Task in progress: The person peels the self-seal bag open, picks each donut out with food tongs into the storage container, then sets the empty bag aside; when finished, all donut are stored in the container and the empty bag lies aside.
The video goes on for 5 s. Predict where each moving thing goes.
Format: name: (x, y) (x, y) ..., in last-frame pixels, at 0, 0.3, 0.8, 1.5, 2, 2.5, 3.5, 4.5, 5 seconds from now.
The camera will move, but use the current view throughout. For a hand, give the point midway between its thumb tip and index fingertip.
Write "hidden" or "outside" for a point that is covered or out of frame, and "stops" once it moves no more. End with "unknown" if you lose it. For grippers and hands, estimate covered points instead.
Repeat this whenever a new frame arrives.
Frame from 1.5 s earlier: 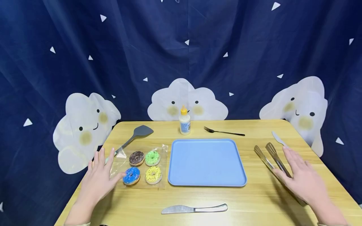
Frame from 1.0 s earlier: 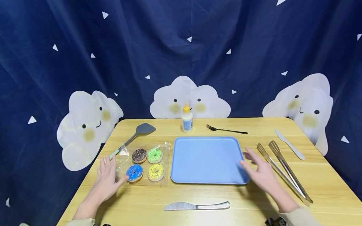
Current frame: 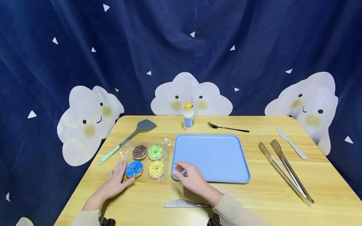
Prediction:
right hand: (173, 169) (163, 175) (160, 181) (166, 176) (172, 175) (167, 167) (169, 166) (164, 159) (167, 156)

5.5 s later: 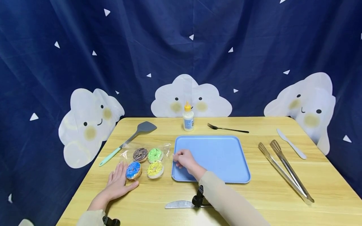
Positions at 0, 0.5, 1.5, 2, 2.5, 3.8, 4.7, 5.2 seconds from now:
right hand: (173, 160) (165, 152) (170, 152) (175, 151) (172, 153) (227, 149) (292, 164) (287, 165)

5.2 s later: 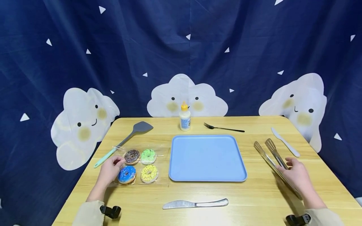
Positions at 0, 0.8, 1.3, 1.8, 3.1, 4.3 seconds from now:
metal food tongs: (279, 168) (277, 160) (260, 153) (234, 154) (195, 166) (184, 163)
right hand: (282, 163) (281, 165) (264, 158) (238, 160) (196, 168) (184, 165)

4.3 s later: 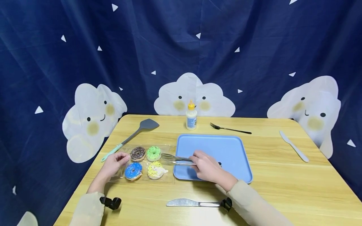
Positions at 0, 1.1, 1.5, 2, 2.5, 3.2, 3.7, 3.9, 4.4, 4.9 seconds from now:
metal food tongs: (189, 162) (183, 169) (182, 170) (181, 170) (181, 169) (198, 166) (214, 163) (221, 162) (249, 160) (254, 160)
yellow sprinkled donut: (155, 170) (155, 170) (155, 170) (149, 173) (149, 173) (166, 165) (180, 159) (187, 156) (217, 147) (223, 146)
right hand: (189, 164) (184, 170) (183, 171) (181, 172) (181, 171) (199, 167) (216, 165) (224, 164) (252, 163) (256, 162)

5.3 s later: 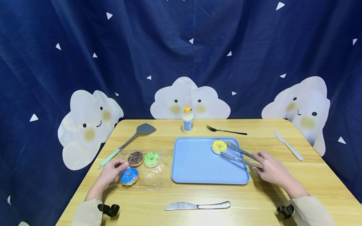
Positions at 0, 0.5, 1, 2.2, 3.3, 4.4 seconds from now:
metal food tongs: (250, 160) (249, 157) (225, 162) (189, 168) (182, 163) (177, 161)
right hand: (253, 162) (252, 159) (226, 163) (190, 170) (181, 165) (175, 163)

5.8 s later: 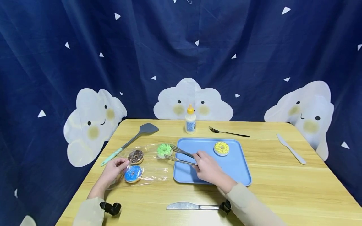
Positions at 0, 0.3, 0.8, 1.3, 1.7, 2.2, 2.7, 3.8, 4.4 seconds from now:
metal food tongs: (192, 159) (199, 163) (218, 166) (241, 175) (255, 180) (259, 184) (259, 180) (207, 164) (193, 160)
green sprinkled donut: (165, 151) (170, 152) (187, 153) (207, 159) (220, 162) (223, 165) stops
right hand: (192, 162) (199, 164) (219, 168) (242, 176) (257, 183) (259, 187) (262, 184) (206, 166) (190, 162)

